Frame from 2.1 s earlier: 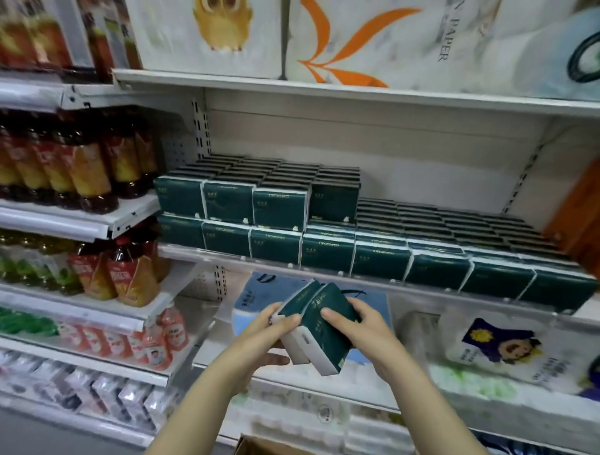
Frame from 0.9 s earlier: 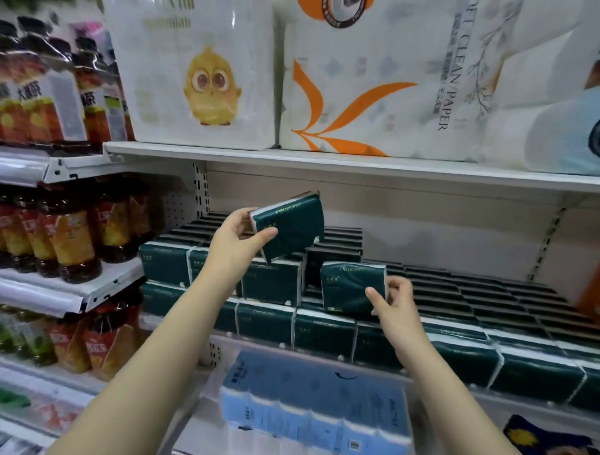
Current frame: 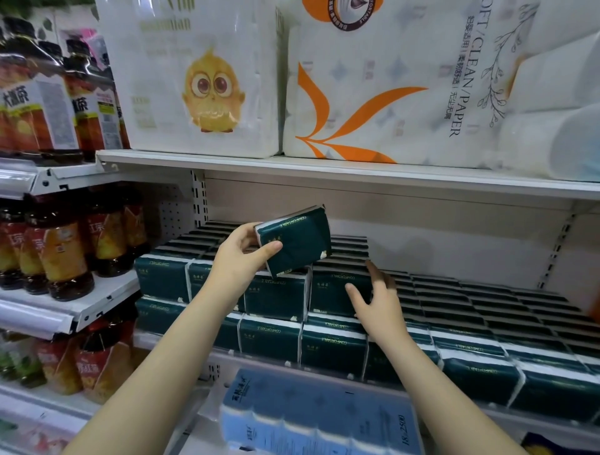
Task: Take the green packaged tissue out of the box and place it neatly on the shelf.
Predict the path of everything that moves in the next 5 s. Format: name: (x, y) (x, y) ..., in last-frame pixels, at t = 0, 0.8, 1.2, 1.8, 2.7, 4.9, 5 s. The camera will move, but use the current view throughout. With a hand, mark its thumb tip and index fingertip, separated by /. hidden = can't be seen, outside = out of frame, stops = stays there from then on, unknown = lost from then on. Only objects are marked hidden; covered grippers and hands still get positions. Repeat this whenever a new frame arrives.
green tissue pack: (294, 240) (327, 253) (355, 286) (344, 302) (338, 301) hidden hidden
left hand: (278, 242)/(272, 226) (304, 249)/(292, 216) (335, 281)/(328, 249) (322, 296)/(322, 265) (318, 291)/(313, 254) outside outside
right hand: (347, 282)/(367, 256) (368, 249)/(371, 224) (372, 288)/(384, 243) (361, 311)/(371, 276) (349, 306)/(375, 270) outside outside

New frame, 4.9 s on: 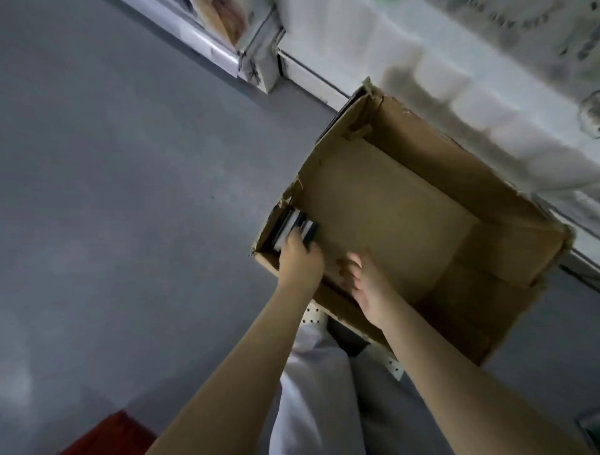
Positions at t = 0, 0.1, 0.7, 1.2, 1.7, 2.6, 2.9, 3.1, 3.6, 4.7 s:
green tissue pack: (308, 231) (308, 231) (316, 241) (431, 237) hidden hidden hidden hidden hidden hidden
green tissue pack: (291, 228) (291, 228) (303, 218) (403, 217) hidden hidden hidden hidden hidden hidden
left hand: (309, 239)/(298, 223) (301, 233)/(292, 219) (303, 226)/(304, 230) (352, 204)/(386, 189) unknown
right hand: (357, 249)/(343, 254) (347, 242)/(331, 253) (337, 236)/(320, 241) (446, 254)/(441, 222) unknown

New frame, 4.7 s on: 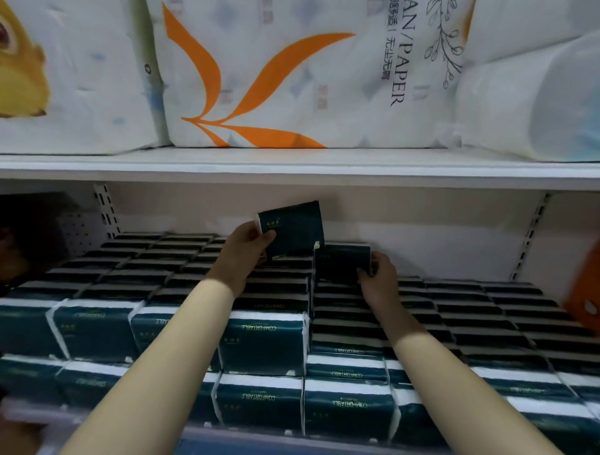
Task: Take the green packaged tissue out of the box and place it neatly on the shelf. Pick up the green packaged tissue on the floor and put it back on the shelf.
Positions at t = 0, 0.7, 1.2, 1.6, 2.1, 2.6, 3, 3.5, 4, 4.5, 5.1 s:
green tissue pack: (292, 230) (289, 229) (320, 231) (358, 261) (348, 273) (345, 269) (342, 275) (342, 275) (342, 275) (342, 275) hidden
left hand: (272, 229)/(274, 224) (273, 231)/(274, 228) (296, 227)/(298, 224) (301, 258)/(300, 244) (284, 275)/(287, 264) (285, 276)/(290, 263) (297, 258)/(299, 241) (287, 311)/(299, 272) outside/(479, 403) unknown
right hand: (357, 272)/(366, 258) (356, 268)/(358, 268) (355, 234)/(356, 223) (373, 263)/(379, 244) (365, 276)/(372, 260) (351, 281)/(363, 254) (363, 258)/(381, 238) (395, 342)/(408, 304) outside unknown

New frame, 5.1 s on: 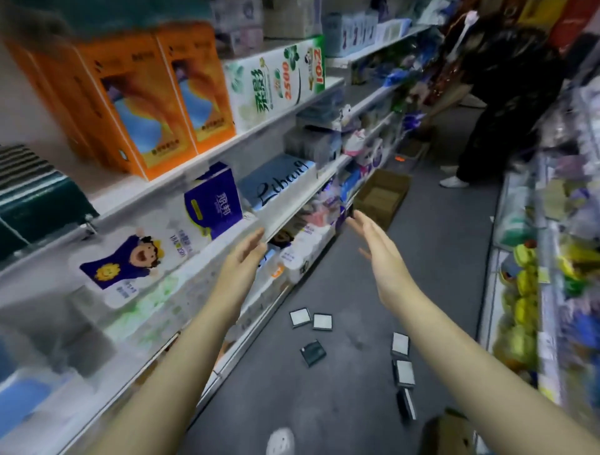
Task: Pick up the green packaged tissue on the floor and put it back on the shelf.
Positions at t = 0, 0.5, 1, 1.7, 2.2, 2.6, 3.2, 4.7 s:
green tissue pack: (313, 353) (313, 353) (313, 353) (313, 353) (316, 345) (310, 337) (302, 289) (90, 207)
green tissue pack: (322, 322) (322, 322) (322, 322) (322, 322) (320, 321) (325, 319) (329, 276) (155, 176)
left hand: (263, 242)/(263, 225) (283, 253)/(284, 246) (293, 274)/(291, 270) (314, 342)/(307, 331) (320, 348)/(312, 335) (313, 334)/(308, 330) (299, 283)/(298, 281) (76, 227)/(39, 206)
right hand: (365, 222)/(352, 209) (353, 240)/(348, 237) (331, 257)/(333, 251) (319, 323)/(321, 311) (317, 329)/(318, 310) (321, 319)/(324, 307) (330, 269)/(335, 271) (174, 182)/(159, 136)

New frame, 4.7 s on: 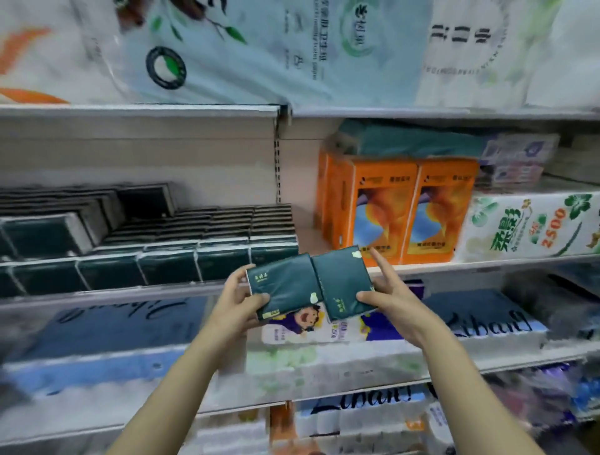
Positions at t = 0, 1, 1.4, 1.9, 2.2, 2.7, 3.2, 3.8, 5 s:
green tissue pack: (284, 286) (110, 212) (60, 207) (64, 197) (95, 201) (123, 196) (134, 203) (131, 203) hidden
green tissue pack: (343, 282) (201, 211) (152, 216) (138, 213) (156, 204) (168, 196) (174, 195) (171, 190) (116, 208)
left hand: (267, 295)/(259, 268) (97, 219)/(82, 214) (51, 210)/(38, 206) (57, 198)/(48, 192) (87, 197)/(84, 187) (112, 191)/(111, 184) (119, 200)/(129, 185) (86, 189)/(96, 184) (64, 176)/(72, 164)
right hand: (355, 296)/(367, 249) (220, 216)/(235, 215) (170, 226)/(193, 213) (158, 224)/(177, 211) (172, 214)/(192, 204) (183, 206)/(198, 196) (189, 205)/(202, 195) (186, 201)/(197, 193) (130, 189)/(156, 179)

